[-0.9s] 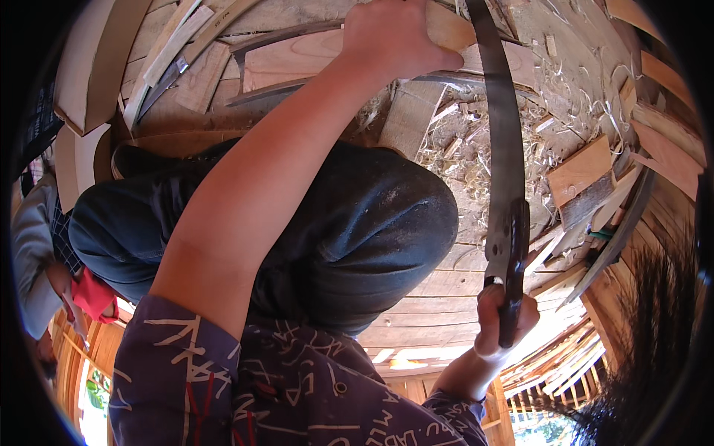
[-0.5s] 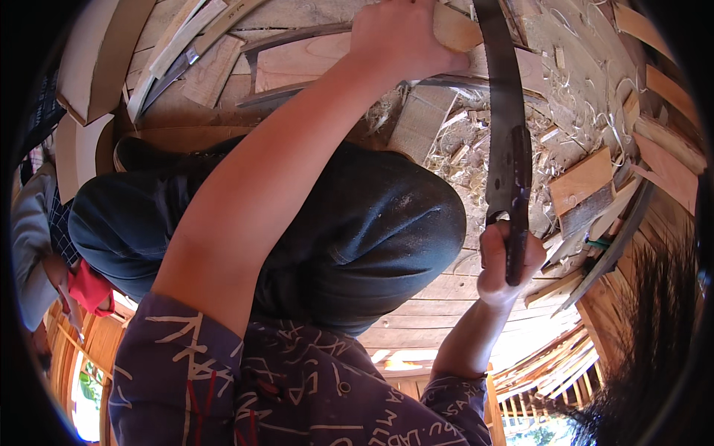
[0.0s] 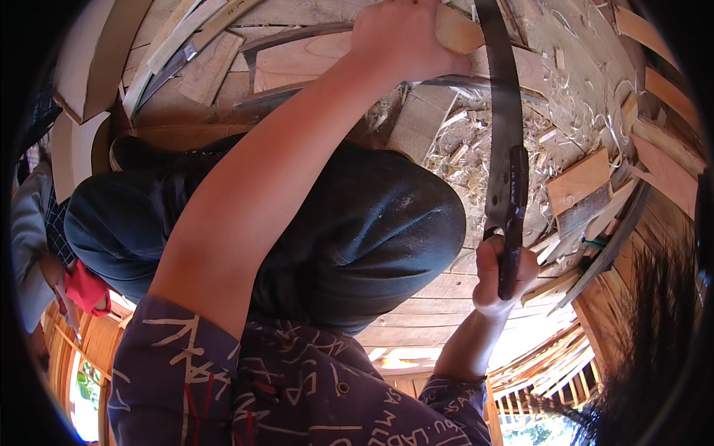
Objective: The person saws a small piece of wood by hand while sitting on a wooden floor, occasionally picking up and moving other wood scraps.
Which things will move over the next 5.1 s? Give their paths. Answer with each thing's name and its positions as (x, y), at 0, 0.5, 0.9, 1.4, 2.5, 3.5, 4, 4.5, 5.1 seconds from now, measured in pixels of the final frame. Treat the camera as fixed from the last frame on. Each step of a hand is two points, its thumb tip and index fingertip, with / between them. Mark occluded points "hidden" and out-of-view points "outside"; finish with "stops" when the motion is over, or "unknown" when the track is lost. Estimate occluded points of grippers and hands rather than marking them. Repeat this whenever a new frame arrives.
hand saw with dark handle: (508, 125) (517, 160) (526, 161) (500, 193) (230, 181) (195, 240) (214, 259) (480, 249) (523, 150)
small pale wood block: (453, 30) (441, 20) (443, 22) (433, 7) outside (164, 1) (148, 3) (302, 19) (443, 40)
left hand: (462, 65)/outside (456, 48)/outside (453, 47)/outside (437, 44)/outside (174, 26)/outside unknown
right hand: (479, 253)/(487, 269) (493, 300)/(495, 307) (513, 314)/(517, 313) (452, 342)/(464, 347) (328, 421)/(335, 440) (321, 427)/(337, 427) (324, 422)/(343, 431) (407, 409)/(413, 408) (475, 292)/(472, 308)

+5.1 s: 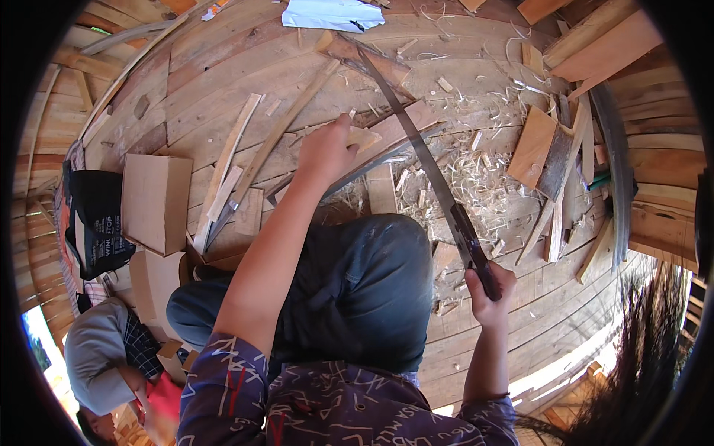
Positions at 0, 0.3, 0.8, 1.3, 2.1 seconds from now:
hand saw with dark handle: (428, 165) (419, 161) (418, 151) (410, 146) (408, 147)
small pale wood block: (359, 139) (352, 137) (349, 133) stops
right hand: (464, 270)/(476, 286) (460, 254)/(462, 266) (468, 226)/(461, 243) (455, 214)/(449, 230) (454, 209)/(449, 231)

